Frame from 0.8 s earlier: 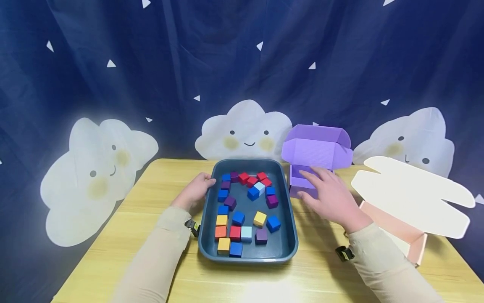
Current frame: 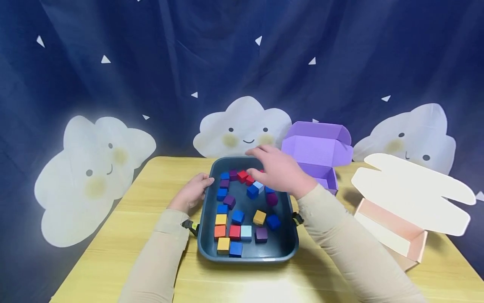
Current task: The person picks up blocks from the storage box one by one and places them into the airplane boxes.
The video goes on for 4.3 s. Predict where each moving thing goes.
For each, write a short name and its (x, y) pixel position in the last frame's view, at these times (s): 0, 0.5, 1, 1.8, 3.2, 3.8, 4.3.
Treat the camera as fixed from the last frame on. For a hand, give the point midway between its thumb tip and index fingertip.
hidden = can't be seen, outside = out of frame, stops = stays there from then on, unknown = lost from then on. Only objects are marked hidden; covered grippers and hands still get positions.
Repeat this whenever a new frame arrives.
purple block: (229, 201) (228, 201) (226, 201) (228, 203) (293, 166) (292, 173) hidden
right hand: (246, 164) (220, 192) (219, 204) (224, 209) (295, 167) (291, 172) (291, 172)

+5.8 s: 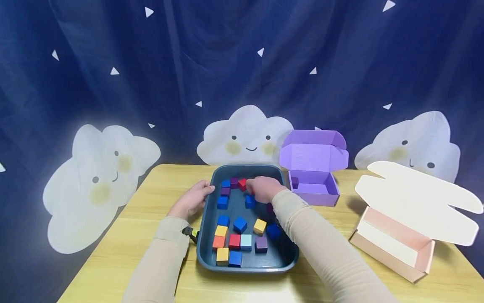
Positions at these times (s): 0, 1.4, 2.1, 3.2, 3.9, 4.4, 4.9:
right hand: (252, 195) (300, 176) (302, 180) (288, 173) (249, 182) (241, 196) (243, 203)

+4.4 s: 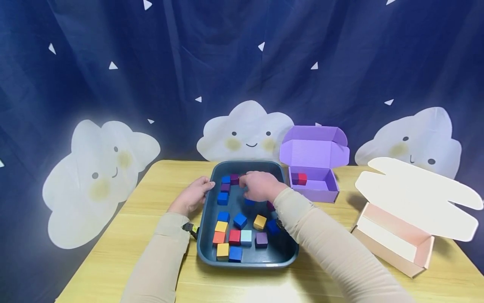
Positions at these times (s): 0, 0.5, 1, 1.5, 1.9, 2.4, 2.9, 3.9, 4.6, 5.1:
blue block: (249, 201) (248, 200) (248, 199) (253, 189) (272, 175) (296, 173) (312, 179) stops
right hand: (241, 193) (243, 199) (244, 200) (250, 188) (270, 173) (299, 171) (313, 177) (309, 174) (263, 173) (258, 192)

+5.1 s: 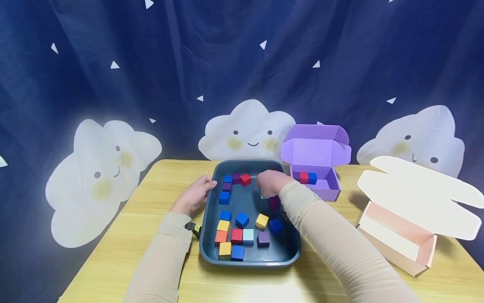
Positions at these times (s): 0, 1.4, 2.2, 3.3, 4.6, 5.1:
light blue block: hidden (282, 172) (320, 175) stops
right hand: (260, 191) (279, 170) (321, 172) (321, 178) (262, 179) (235, 188)

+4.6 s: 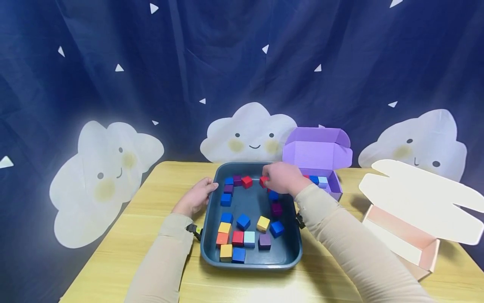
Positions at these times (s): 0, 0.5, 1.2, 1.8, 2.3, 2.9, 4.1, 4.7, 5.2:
blue block: (226, 199) (226, 199) (226, 199) (233, 204) (262, 183) (302, 176) (298, 184) hidden hidden
right hand: (263, 181) (237, 189) (223, 204) (230, 208) (262, 181) (302, 175) (298, 182) (287, 173) (259, 173)

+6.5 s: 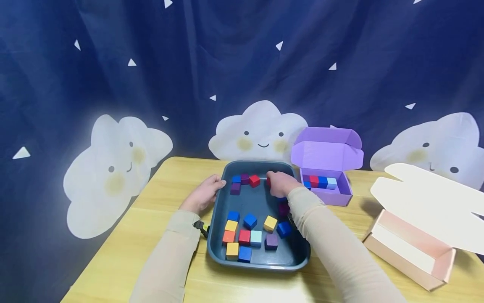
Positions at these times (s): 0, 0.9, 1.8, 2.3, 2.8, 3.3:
blue block: hidden hidden (307, 177) (314, 185) (314, 186) hidden
right hand: (268, 185) (267, 196) (306, 167) (313, 179) (313, 178) (296, 176)

